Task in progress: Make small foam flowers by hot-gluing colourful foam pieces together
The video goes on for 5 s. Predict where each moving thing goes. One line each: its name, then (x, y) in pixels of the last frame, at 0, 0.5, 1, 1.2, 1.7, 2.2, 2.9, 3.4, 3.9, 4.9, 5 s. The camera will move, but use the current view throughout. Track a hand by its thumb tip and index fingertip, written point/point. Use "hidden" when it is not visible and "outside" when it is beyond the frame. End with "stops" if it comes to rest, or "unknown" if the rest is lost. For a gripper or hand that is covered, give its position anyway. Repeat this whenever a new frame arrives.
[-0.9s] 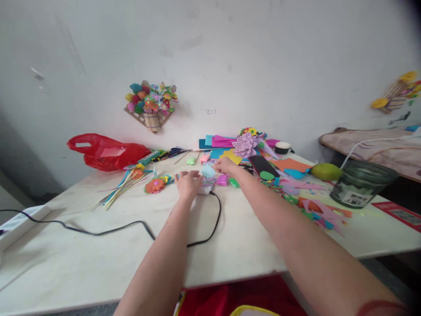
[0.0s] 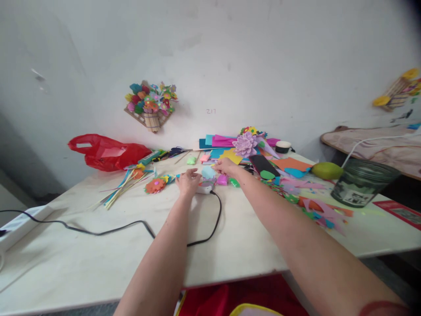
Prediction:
light blue foam flower: (208, 172) (208, 173) (206, 169) (206, 169) (209, 169) (206, 173) (198, 171) stops
right hand: (213, 168)/(217, 169) (211, 170)/(215, 172) (215, 170)/(214, 172) (215, 173)/(214, 173) (214, 172)/(218, 176) (211, 175)/(211, 177) (215, 168)/(216, 175) stops

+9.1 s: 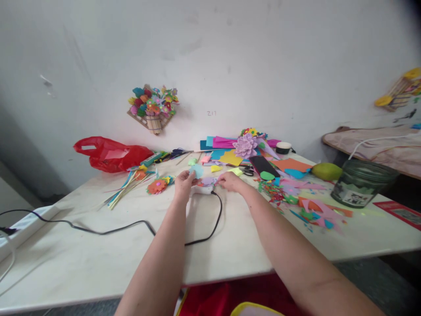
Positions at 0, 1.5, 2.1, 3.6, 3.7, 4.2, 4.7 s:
light blue foam flower: (197, 171) (195, 171) (198, 177) (206, 177) (206, 178) (205, 176) (197, 173)
white hot glue gun: (204, 190) (226, 160) (220, 168) (217, 162) stops
left hand: (197, 171)/(195, 173) (195, 174)/(192, 175) (197, 179)/(194, 180) (200, 178)/(200, 174) (202, 179)/(202, 175) (203, 178)/(199, 179) (195, 176)/(193, 177)
right hand: (220, 182)/(218, 186) (222, 168)/(224, 166) (216, 177)/(222, 181) (213, 174)/(217, 174) (212, 175)/(215, 174) (212, 175)/(214, 171) (213, 172)/(216, 178)

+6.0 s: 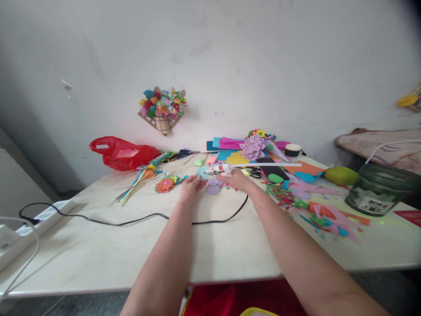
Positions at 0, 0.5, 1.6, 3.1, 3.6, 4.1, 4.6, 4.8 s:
light blue foam flower: (203, 173) (202, 173) (203, 174) (202, 174) (202, 174) (198, 170) (192, 167) (182, 164)
left hand: (202, 177)/(199, 177) (203, 177)/(200, 177) (203, 177)/(200, 177) (202, 177)/(200, 178) (202, 177)/(201, 177) (197, 175)/(195, 175) (191, 173)/(189, 173) (182, 170)/(179, 171)
right hand: (217, 177)/(222, 180) (218, 177)/(221, 180) (217, 178)/(222, 181) (218, 178)/(222, 180) (217, 179)/(221, 179) (220, 176)/(225, 181) (217, 175)/(220, 177) (216, 180)/(216, 173)

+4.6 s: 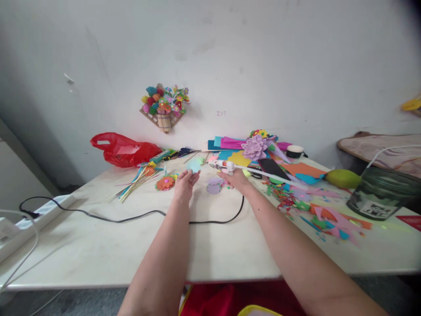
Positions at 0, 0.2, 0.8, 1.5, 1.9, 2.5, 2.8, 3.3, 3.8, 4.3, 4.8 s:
light blue foam flower: (193, 165) (183, 163) (196, 162) (203, 167) (209, 170) (215, 173) (215, 173) stops
white hot glue gun: (224, 165) (216, 170) (201, 188) (210, 190) stops
left hand: (192, 171)/(190, 171) (183, 168)/(180, 169) (194, 167)/(191, 168) (202, 171)/(201, 172) (206, 172)/(203, 173) (214, 176)/(211, 177) stops
right hand: (219, 174)/(221, 176) (217, 179)/(217, 172) (202, 187)/(202, 185) (226, 188)/(226, 188) (224, 176)/(224, 176) (217, 171)/(216, 171) (217, 172)/(216, 172) (217, 173)/(215, 171) (219, 169)/(217, 172) (216, 174)/(217, 176) (220, 168)/(219, 175)

